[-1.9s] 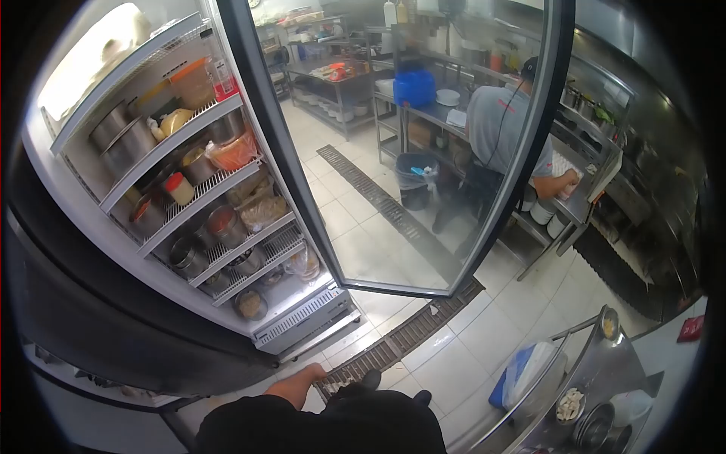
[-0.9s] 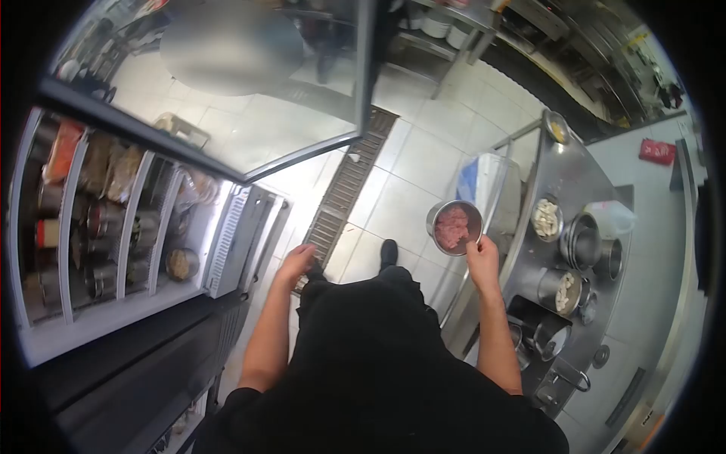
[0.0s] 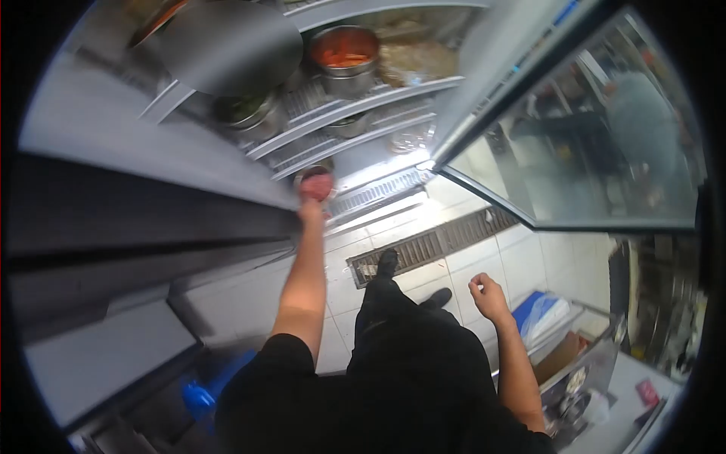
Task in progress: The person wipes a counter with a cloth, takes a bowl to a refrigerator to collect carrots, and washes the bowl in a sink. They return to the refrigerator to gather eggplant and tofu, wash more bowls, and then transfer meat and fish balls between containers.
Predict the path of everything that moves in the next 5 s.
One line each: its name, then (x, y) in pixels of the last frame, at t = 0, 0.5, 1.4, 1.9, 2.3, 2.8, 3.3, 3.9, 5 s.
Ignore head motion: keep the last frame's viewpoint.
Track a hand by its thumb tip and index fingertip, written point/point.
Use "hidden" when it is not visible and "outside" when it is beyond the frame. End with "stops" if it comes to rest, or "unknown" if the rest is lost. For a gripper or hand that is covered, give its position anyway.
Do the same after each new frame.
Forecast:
cylindrical steel container: outside outside outside (486, 446) outside outside outside outside outside
left hand: (307, 190)/(316, 193) (307, 176)/(315, 174) (535, 399)/(536, 399) (488, 429)/(491, 425) outside outside outside outside outside
right hand: (471, 285)/(474, 284) (485, 362)/(485, 364) outside outside outside outside outside outside outside

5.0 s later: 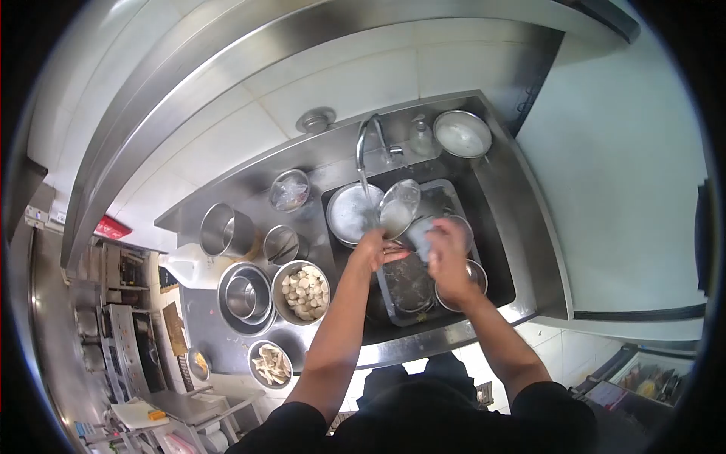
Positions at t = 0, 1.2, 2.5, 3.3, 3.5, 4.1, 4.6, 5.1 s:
cylindrical steel container: (398, 210) (392, 213) (376, 201) (355, 201) (378, 218) (365, 204) (373, 201) (383, 213)
soapy scouring cloth: (421, 237) (470, 139) (458, 136) stops
left hand: (387, 227)/(397, 233) (375, 226)/(372, 211) (355, 180)/(364, 194) (346, 217)/(333, 209) (361, 201)/(357, 193) (353, 210)/(352, 213) (351, 205)/(355, 207) (368, 219)/(370, 216)
right hand: (437, 245)/(434, 232) (463, 149)/(475, 142) (365, 202)/(373, 203) (372, 212)/(371, 211) (393, 203)/(392, 198) (386, 201)/(384, 193) (394, 196)/(399, 184) (404, 223)/(409, 188)

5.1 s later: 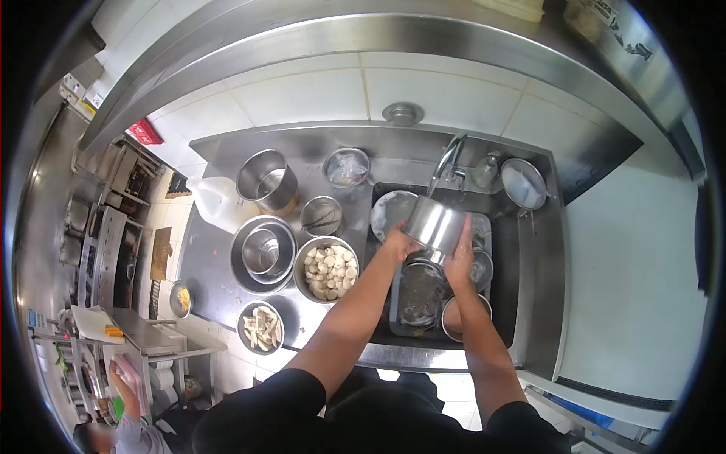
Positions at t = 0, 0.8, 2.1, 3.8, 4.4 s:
cylindrical steel container: (433, 226) (410, 213) (413, 313) hidden hidden
left hand: (415, 225)/(415, 222) (409, 222)/(374, 196) outside unknown
right hand: (452, 243)/(471, 213) (452, 175)/(456, 176) (434, 320)/(438, 301) unknown

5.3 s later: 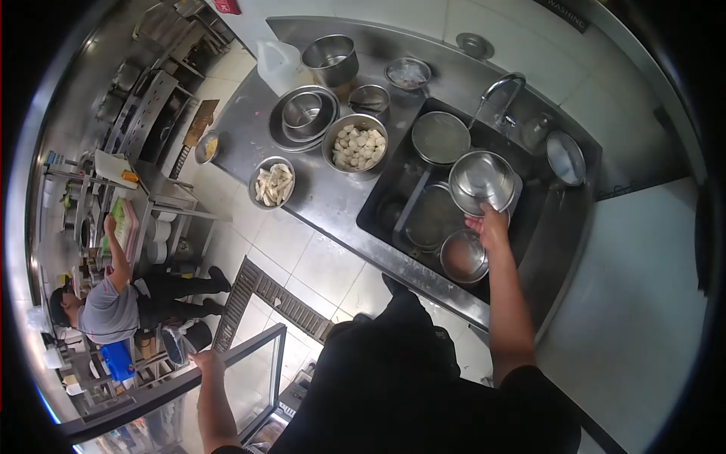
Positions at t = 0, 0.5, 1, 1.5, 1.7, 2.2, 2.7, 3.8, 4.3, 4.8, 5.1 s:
cylindrical steel container: (481, 184) (443, 178) (275, 217) (195, 130) (116, 73) hidden hidden (377, 188) (352, 194) (337, 179) (323, 170)
glass refrigerator door: (187, 409) (173, 434) hidden hidden hidden hidden hidden hidden hidden hidden hidden
large steel pot: (355, 146) (355, 146) (355, 146) (355, 146) (355, 146) (356, 143) (392, 147) (408, 149) (340, 140) (303, 131) (296, 108)
white fish balls: (358, 148) (358, 148) (358, 148) (358, 148) (358, 148) (355, 148) (393, 149) (413, 146) (334, 187) (325, 179) (311, 171)
left hand: (220, 370)/(210, 361) (251, 324)/(235, 320) (253, 235)/(247, 192) (194, 170)/(157, 122) (126, 128)/(72, 82) unknown
right hand: (483, 202)/(479, 202) (460, 195)/(473, 180) (301, 229)/(309, 233) (359, 151)/(369, 166) (366, 154)/(369, 165) (364, 162)/(360, 166) (398, 168)/(399, 160) (444, 181)/(484, 160) (386, 176)/(410, 136) (352, 158)/(373, 114) (343, 143)/(367, 94)

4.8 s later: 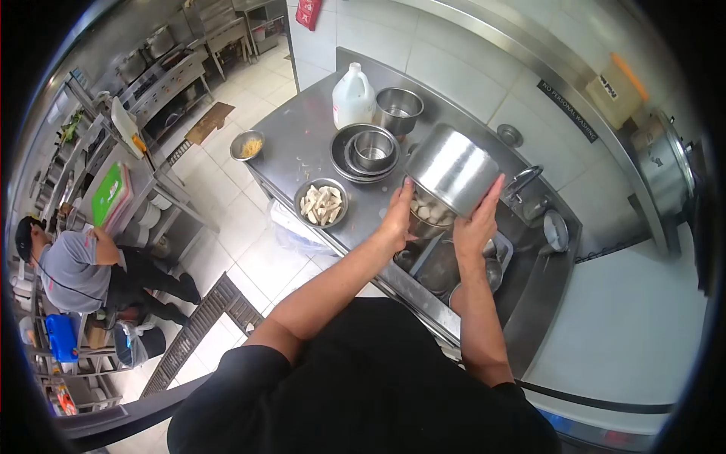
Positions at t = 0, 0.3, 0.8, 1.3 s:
large steel pot: (453, 169) (459, 152) (463, 153) (448, 160)
white fish balls: (431, 210) (426, 200) (420, 200) (419, 204)
right hand: (467, 200)/(502, 177) (472, 188)/(509, 166) (478, 184)/(493, 168) (460, 188)/(507, 169)

